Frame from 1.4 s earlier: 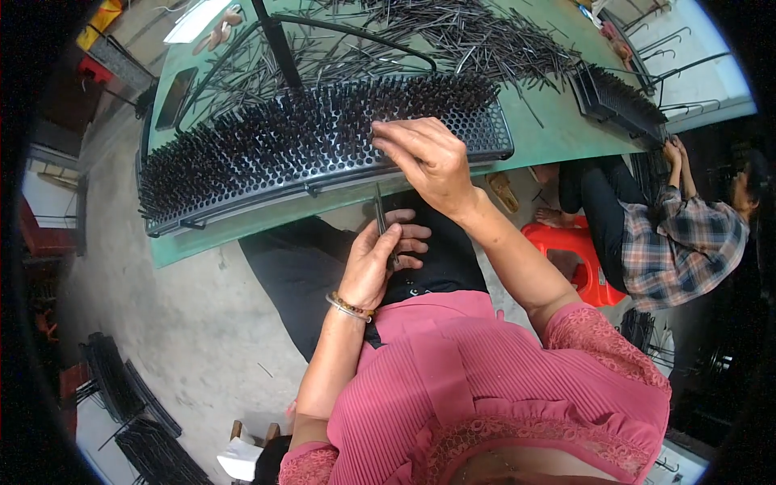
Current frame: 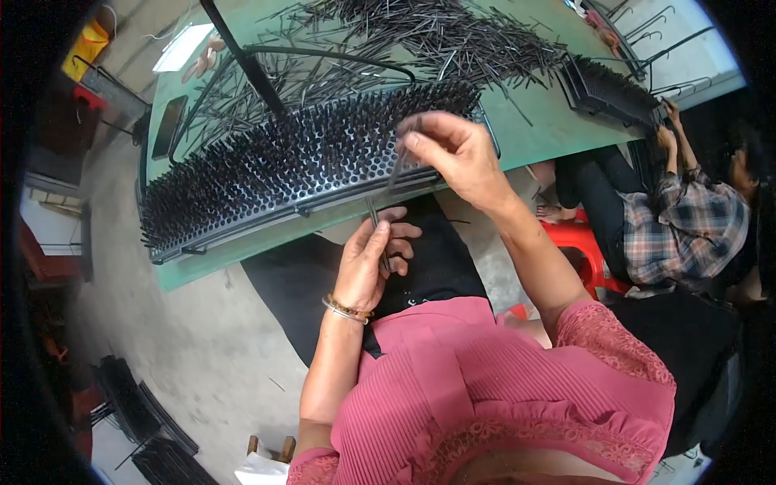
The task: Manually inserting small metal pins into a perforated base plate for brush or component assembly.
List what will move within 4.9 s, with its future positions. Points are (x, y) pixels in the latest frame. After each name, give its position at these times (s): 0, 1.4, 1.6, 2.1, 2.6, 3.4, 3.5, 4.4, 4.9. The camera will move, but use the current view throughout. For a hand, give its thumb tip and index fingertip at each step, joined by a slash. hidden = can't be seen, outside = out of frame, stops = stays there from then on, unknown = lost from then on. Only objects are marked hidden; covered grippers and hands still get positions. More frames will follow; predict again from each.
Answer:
small bunch of dark metal pins: (378, 233) (387, 243) (388, 241) (390, 238) (396, 211) (412, 115) (413, 114) (414, 119) hidden
left hand: (384, 221)/(402, 212) (394, 230)/(411, 225) unknown
right hand: (412, 137)/(402, 133) (372, 140)/(367, 126) (375, 143)/(370, 129) (373, 152)/(372, 137) (402, 180)/(396, 165) (416, 110)/(410, 105) (414, 114)/(410, 107) (420, 109)/(414, 106) (398, 136)/(395, 121)

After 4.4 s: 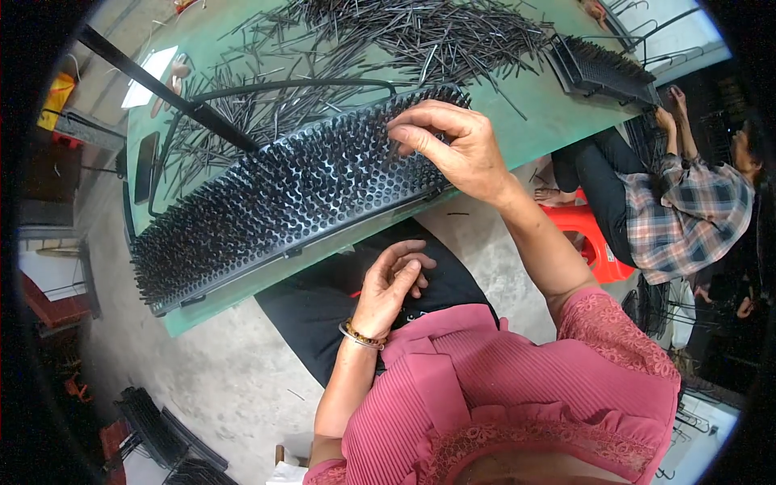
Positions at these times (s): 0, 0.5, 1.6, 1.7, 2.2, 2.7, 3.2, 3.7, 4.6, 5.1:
large bundle of dark metal pins: hidden hidden hidden hidden hidden hidden hidden hidden (369, 2) outside
right hand: (403, 134)/(396, 130) (382, 166)/(376, 149) (382, 168)/(378, 148) (382, 169)/(376, 148) (499, 112)/(493, 110) (480, 128)/(479, 126) (480, 134)/(479, 130) (478, 132)/(478, 128) stops

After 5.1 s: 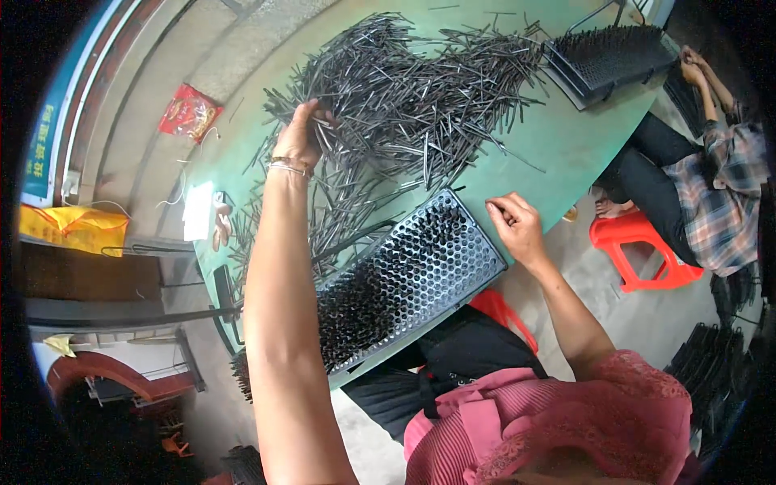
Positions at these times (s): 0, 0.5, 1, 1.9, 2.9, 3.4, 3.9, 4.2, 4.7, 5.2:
large bundle of dark metal pins: (310, 116) (353, 98) (354, 103) (363, 147) (407, 327) (426, 331) (439, 352) (447, 354) (446, 345) (441, 342)
left hand: (314, 97)/(317, 105) (365, 63)/(353, 65) (344, 76)/(354, 83) (380, 152)/(379, 158) (424, 330)/(428, 313) (444, 331)/(435, 313) (461, 358)/(469, 338) (470, 364)/(475, 340) (462, 346)/(467, 327) (458, 346)/(460, 323)
right hand: (493, 206)/(493, 203) (398, 82)/(374, 89) (390, 66)/(360, 89) (337, 79)/(338, 91) (395, 243)/(371, 236) (457, 308)/(432, 307) (440, 308)/(439, 312) (441, 316)/(442, 318) (440, 238)/(434, 224) (418, 255)/(411, 244)

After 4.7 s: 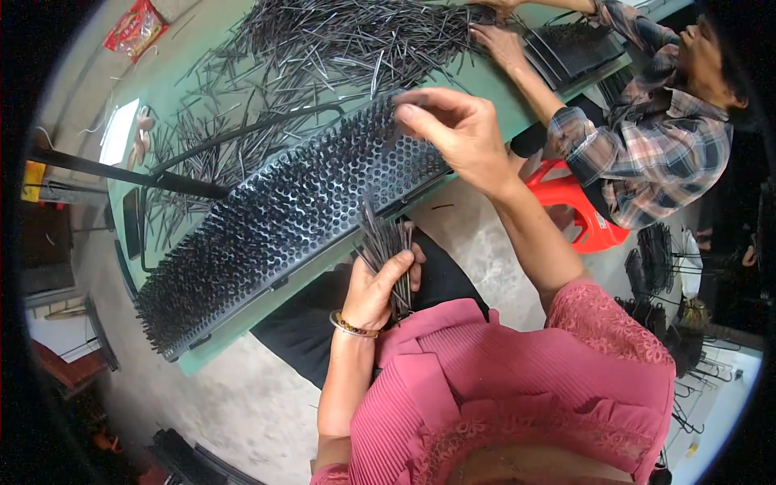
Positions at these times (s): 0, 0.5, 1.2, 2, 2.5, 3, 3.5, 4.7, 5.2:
left hand: (410, 253)/(411, 236) (403, 256)/(401, 235) (402, 259)/(395, 232) (402, 259)/(394, 228) (406, 270)/(396, 229) (411, 271)/(400, 229) (411, 273)/(400, 230) (414, 253)/(413, 245) (412, 257)/(412, 255)
right hand: (404, 115)/(397, 106) (380, 130)/(374, 116) (357, 161)/(351, 145) (369, 155)/(361, 133) (370, 152)/(365, 137) (379, 148)/(366, 133) (381, 157)/(369, 138) (401, 126)/(404, 118) (395, 142)/(390, 128)

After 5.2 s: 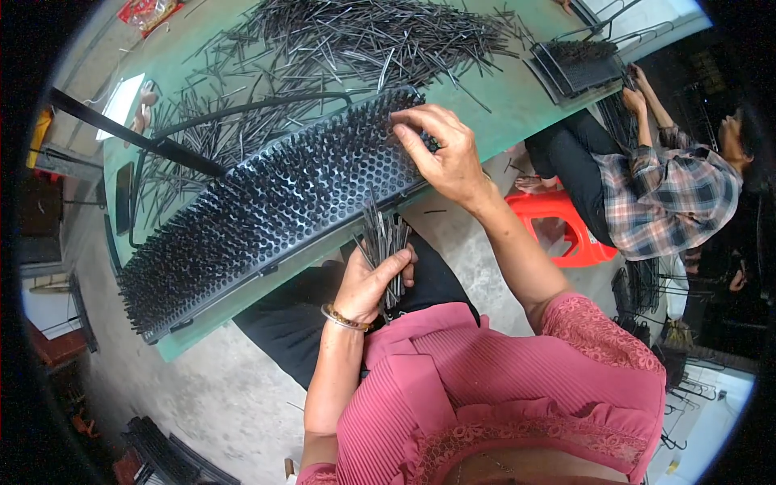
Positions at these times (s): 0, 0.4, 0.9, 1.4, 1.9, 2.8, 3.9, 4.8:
large bundle of dark metal pins: (384, 247) (388, 244) (387, 247) (400, 245) (400, 240) (403, 244) (402, 232) (405, 226)
left hand: (410, 250)/(409, 249) (408, 245)/(412, 240) (410, 248)/(413, 243) (424, 248)/(425, 245) (424, 247)/(425, 235) (426, 251)/(426, 238) (421, 232)/(423, 221) (426, 230)/(426, 225)
right hand: (402, 133)/(400, 119) (400, 136)/(390, 112) (401, 150)/(396, 133) (434, 134)/(428, 133) (436, 98)/(438, 89) (423, 120)/(426, 106) (414, 113)/(412, 100) (428, 162)/(416, 163)

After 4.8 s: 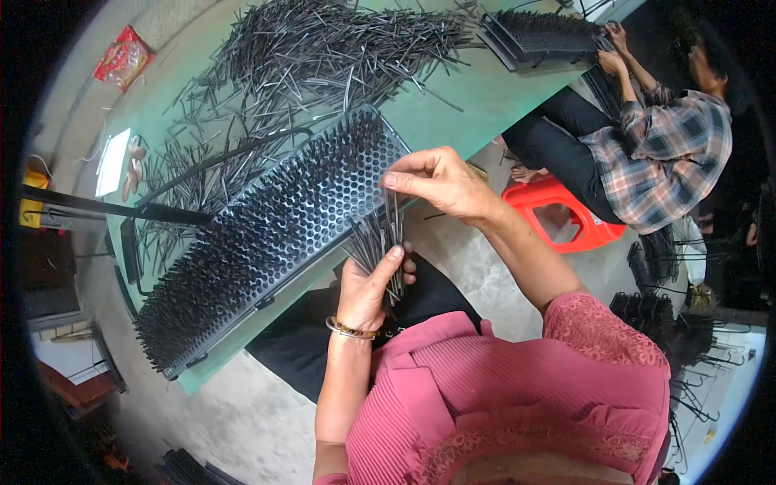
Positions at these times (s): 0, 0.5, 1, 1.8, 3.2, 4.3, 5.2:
left hand: (399, 248)/(401, 242) (398, 249)/(401, 245) (398, 253)/(402, 244) (401, 256)/(404, 242) (405, 259)/(407, 248) (402, 248)/(401, 227) (410, 240)/(412, 230)
right hand: (387, 182)/(380, 183) (379, 113)/(372, 108) (383, 115)/(374, 113) (378, 141)/(375, 131) (377, 156)/(354, 149) (381, 208)/(378, 207) (399, 174)/(388, 170)

